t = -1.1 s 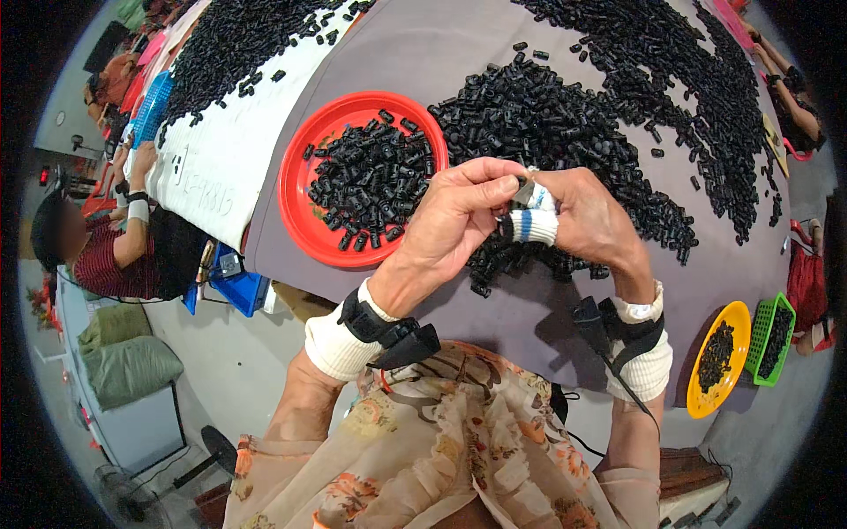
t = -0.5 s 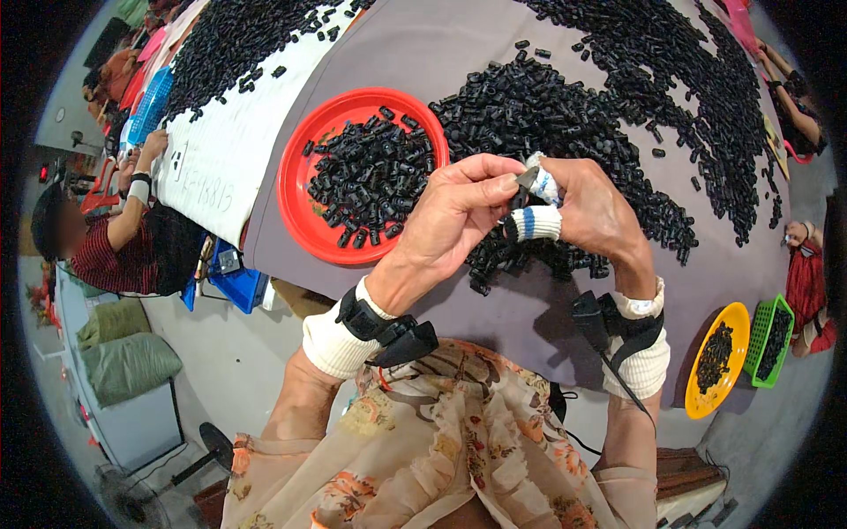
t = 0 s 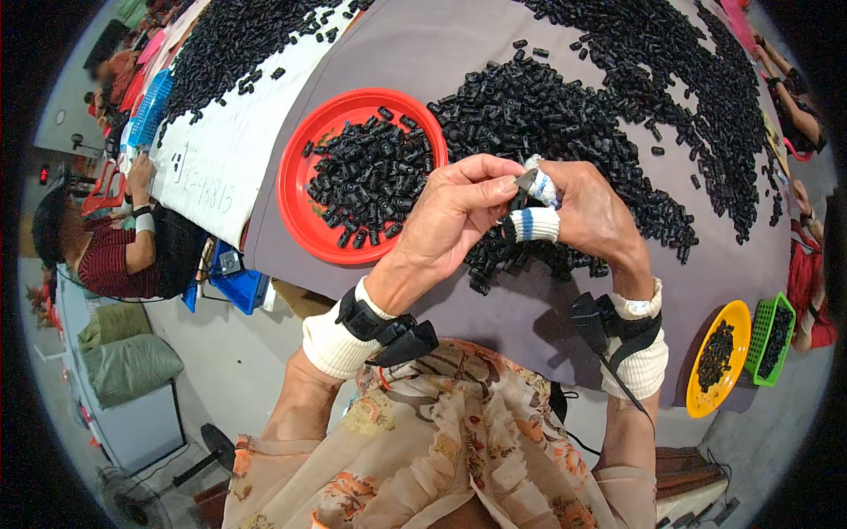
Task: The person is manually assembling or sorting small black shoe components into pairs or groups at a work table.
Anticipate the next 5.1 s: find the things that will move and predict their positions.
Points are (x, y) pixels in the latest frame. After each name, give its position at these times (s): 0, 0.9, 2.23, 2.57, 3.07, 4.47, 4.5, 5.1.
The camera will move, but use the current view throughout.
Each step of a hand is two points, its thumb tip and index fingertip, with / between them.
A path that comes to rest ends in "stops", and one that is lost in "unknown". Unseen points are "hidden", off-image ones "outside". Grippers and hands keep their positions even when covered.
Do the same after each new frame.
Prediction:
left hand: (506, 180)/(518, 172) (501, 174)/(516, 166) (489, 175)/(505, 163) (500, 176)/(515, 166) (507, 181)/(516, 172) (504, 185)/(515, 176) (505, 185)/(516, 177) (340, 147)/(348, 131)
right hand: (512, 223)/(531, 199) (510, 221)/(531, 204) (501, 212)/(527, 190) (503, 219)/(533, 196) (504, 213)/(517, 191) (505, 223)/(522, 201) (506, 223)/(523, 201) (503, 190)/(505, 177)

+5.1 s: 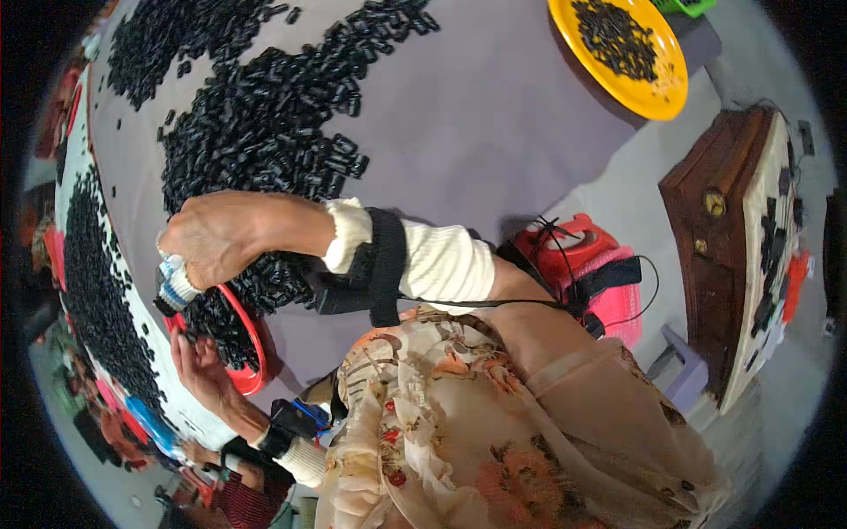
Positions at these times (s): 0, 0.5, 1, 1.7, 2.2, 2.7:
left hand: (180, 342)/(175, 326) (176, 346)/(171, 336) (224, 218)/(215, 222) (233, 206)/(224, 202) (233, 217)/(223, 209) (238, 224)/(233, 211)
right hand: (201, 279)/(201, 261) (199, 259)/(202, 244) (193, 232)/(192, 201) (189, 212)/(185, 188) (203, 214)/(197, 192) (221, 233)/(225, 217)

